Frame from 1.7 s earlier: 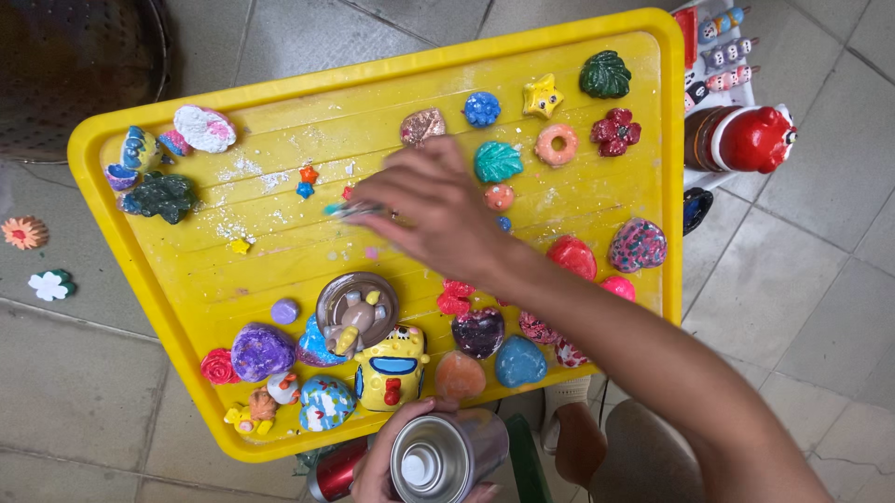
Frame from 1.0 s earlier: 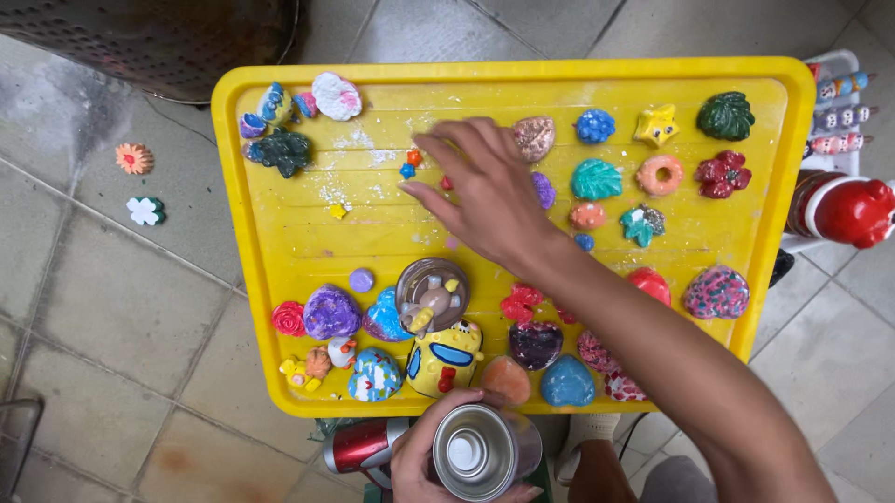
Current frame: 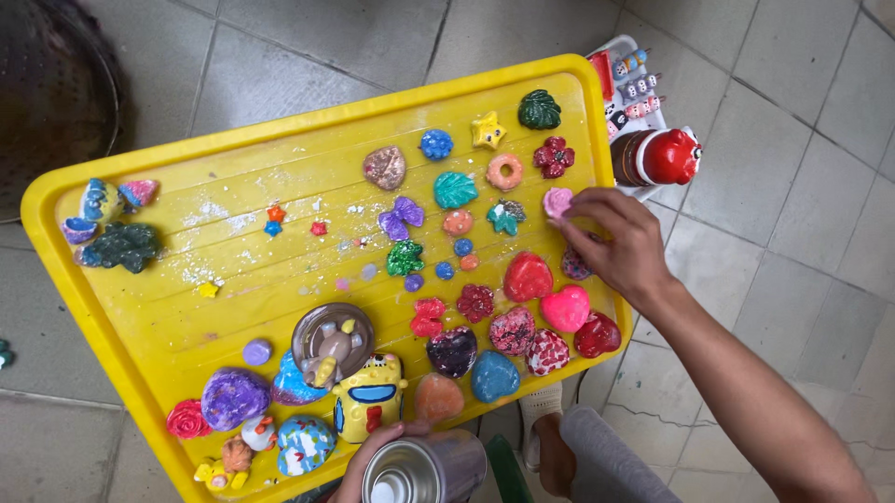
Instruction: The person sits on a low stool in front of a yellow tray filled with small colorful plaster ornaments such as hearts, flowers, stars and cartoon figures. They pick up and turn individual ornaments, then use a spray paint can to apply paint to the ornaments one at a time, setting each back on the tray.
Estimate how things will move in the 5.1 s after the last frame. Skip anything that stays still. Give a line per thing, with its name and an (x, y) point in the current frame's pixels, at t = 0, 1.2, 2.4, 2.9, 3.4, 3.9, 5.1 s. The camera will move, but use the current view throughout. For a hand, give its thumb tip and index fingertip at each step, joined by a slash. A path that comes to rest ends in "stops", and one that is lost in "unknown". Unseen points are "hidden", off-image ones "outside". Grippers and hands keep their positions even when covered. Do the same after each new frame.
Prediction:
spray paint can: (422, 471) (412, 481) (416, 484) (420, 479) (408, 491) (413, 498) (425, 493)
dark green lobed ornament: (122, 247) (157, 235) (322, 164) stops
tiny red star ornament: (319, 228) hidden (304, 230) (298, 231) stops
small pink and blue strawberry ornament: (138, 193) (138, 193) (138, 193) (230, 202) (313, 209) (502, 234) hidden
left hand: (419, 502)/(399, 431) (453, 500)/(380, 428) (464, 498)/(392, 431) (470, 495)/(398, 425) (456, 499)/(383, 432) outside/(386, 443) outside/(400, 443)
right hand: (566, 225)/(574, 210) (215, 260)/(200, 206) (336, 244)/(319, 222) (207, 205)/(161, 173) (340, 216)/(330, 195) (514, 251)/(506, 228) (483, 261)/(490, 248)

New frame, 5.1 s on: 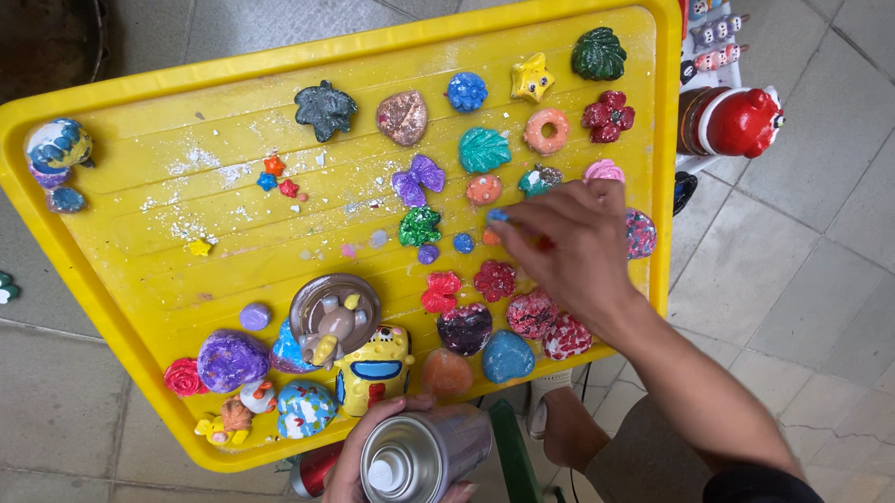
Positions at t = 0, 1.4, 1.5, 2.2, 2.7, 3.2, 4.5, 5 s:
spray paint can: (424, 451) (442, 399) (435, 406) (417, 431) (420, 434) (430, 433) (424, 439) (430, 440)
small blue strawberry ornament: (498, 217) (567, 217) stops
small purple strawberry ornament: (49, 175) (49, 175) (69, 179) (191, 206) (416, 251) hidden hidden hidden
small brown and blue ornament: (66, 200) hidden hidden (176, 222) (289, 231) (387, 238) (378, 210) (378, 210)
left hand: (461, 485)/(402, 402) (427, 403)/(417, 355) (427, 419)/(413, 358) (451, 453)/(393, 378) (460, 452)/(399, 380) (471, 449)/(406, 377) (473, 460)/(410, 385) (479, 463)/(415, 384)
right hand: (504, 229)/(513, 215) (191, 201)/(100, 175) (168, 189)/(85, 165) (227, 236)/(213, 207) (421, 272)/(401, 243) (402, 244)/(401, 221) (424, 259)/(393, 227) (444, 268)/(380, 235)

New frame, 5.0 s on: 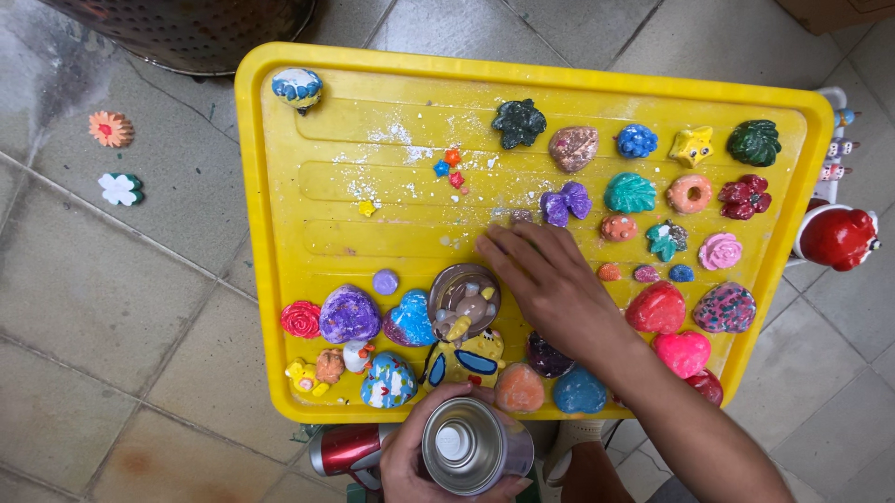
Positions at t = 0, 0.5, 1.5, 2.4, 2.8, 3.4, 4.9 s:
spray paint can: (475, 446) (480, 446) (459, 453) (458, 460) (457, 459) (460, 461) (472, 466)
round yellow and blue bee ornament: (296, 87) (296, 87) (546, 178) (506, 186) stops
cartoon figurine with brown hat: (463, 302) (463, 302) (463, 302) (463, 302) (463, 302) (474, 297) (609, 306)
left hand: (520, 481)/(471, 389) (525, 481)/(473, 387) (506, 491)/(458, 393) (510, 500)/(454, 397) (507, 499)/(451, 395) (505, 499)/(455, 401) outside/(466, 404)
right hand: (528, 288)/(486, 241) (432, 203)/(463, 202) (566, 190)/(562, 156) (505, 375)/(482, 287) (510, 383)/(488, 307) (474, 347)/(473, 273) (647, 273)/(567, 267)

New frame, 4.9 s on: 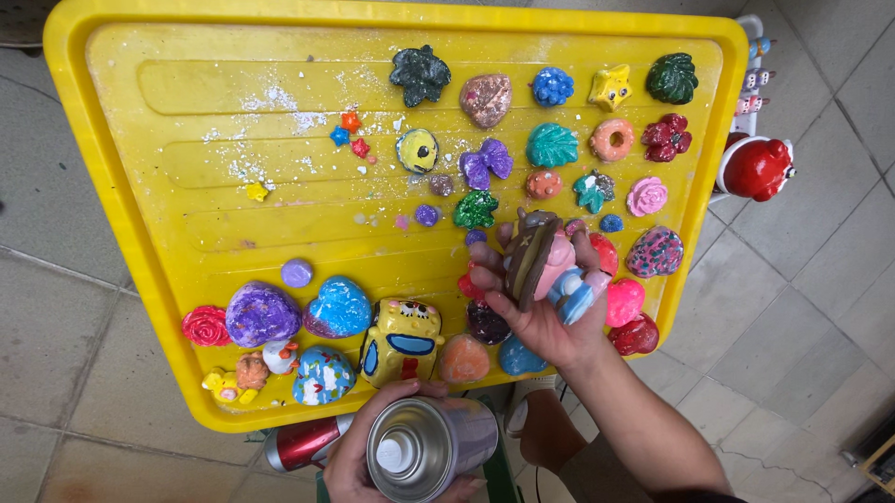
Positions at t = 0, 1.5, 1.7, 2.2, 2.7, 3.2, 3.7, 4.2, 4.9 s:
cartoon figurine with brown hat: (548, 265) (474, 281) (441, 270) (219, 248) (230, 248) (230, 248) (238, 247) stops
left hand: (474, 479)/(417, 384) (467, 486)/(405, 386) (486, 476)/(422, 386) (495, 467)/(428, 375) (487, 469)/(420, 379) stops
right hand: (584, 226)/(505, 229) (519, 283)/(484, 228) (443, 305)/(447, 223) (258, 306)/(160, 224) (295, 326)/(203, 191) (267, 321)/(240, 235) (247, 314)/(223, 238) (315, 273)/(321, 262) (257, 311)/(232, 210)

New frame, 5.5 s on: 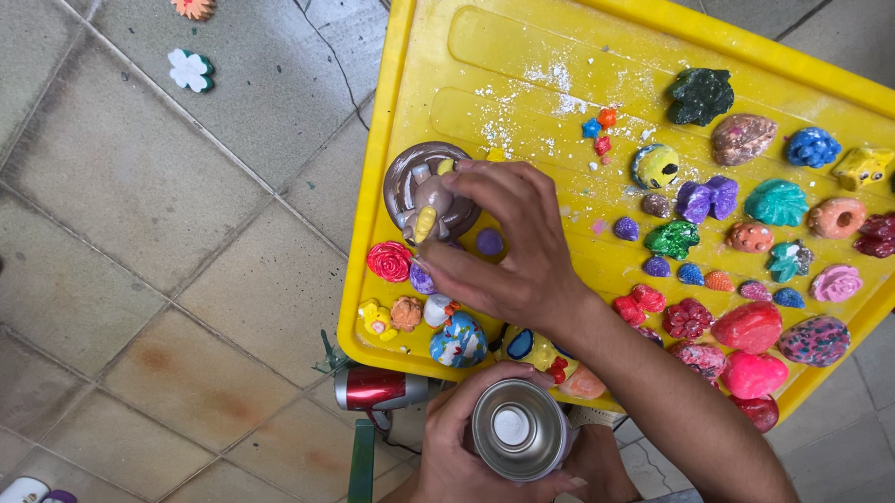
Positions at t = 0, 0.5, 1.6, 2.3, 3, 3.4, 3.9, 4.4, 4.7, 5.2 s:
spray paint can: (523, 428) (526, 410) (523, 413) (605, 446) (744, 476) outside outside outside outside outside
cartoon figurine with brown hat: (431, 193) (442, 190) (483, 11) (468, 83) stops
yellow car ornament: (538, 354) (538, 354) (538, 354) (538, 354) (538, 354) (528, 327) (527, 326) (526, 322) (523, 315) (521, 308)
left hand: (573, 476)/(530, 372) (576, 458)/(529, 355) (577, 463)/(536, 359) outside/(635, 412) (506, 339)/(459, 279) (504, 299)/(450, 254) (506, 294)/(450, 255) (512, 293)/(452, 251) (516, 294)/(455, 251) (512, 292)/(463, 248)
right hand: (429, 263)/(427, 251) (430, 258)/(466, 158) (475, 83)/outside outside/(653, 388) (689, 463)/(748, 446) outside outside/(747, 501) outside/(742, 500) (683, 500)/(737, 494) (683, 497)/(739, 490)

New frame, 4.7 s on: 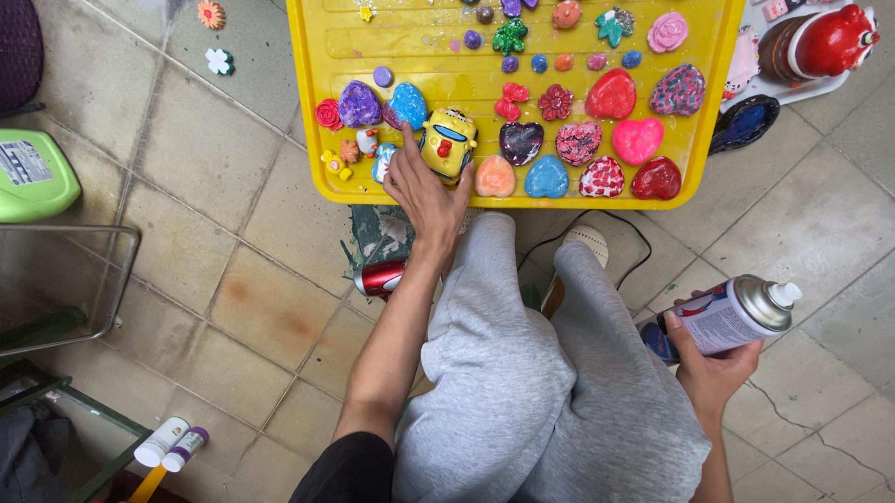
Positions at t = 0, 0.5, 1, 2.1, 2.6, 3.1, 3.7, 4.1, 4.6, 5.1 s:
spray paint can: (717, 319) (717, 316) (713, 314) (695, 306) (699, 303) (672, 288) (714, 314) outside (719, 407) (685, 374)
yellow car ornament: (447, 142) (449, 143) (449, 142) (319, 31) (332, 18) (328, 30) stops
left hand: (474, 166)/(401, 122) (473, 167)/(406, 119) (472, 167)/(401, 117) (349, 41)/outside (376, 30)/outside (376, 101)/(370, 95) (350, 145)/(334, 143) (355, 181)/(346, 167) (431, 207)/(402, 131) (445, 199)/(418, 131)
right hand: (670, 315)/(727, 301) (670, 313)/(728, 297) (663, 313)/(723, 294) (652, 307)/(704, 291) (658, 305)/(723, 287) (637, 279)/(715, 255) (688, 299)/(782, 290) outside (687, 389)/(849, 408) (648, 365)/(779, 346)

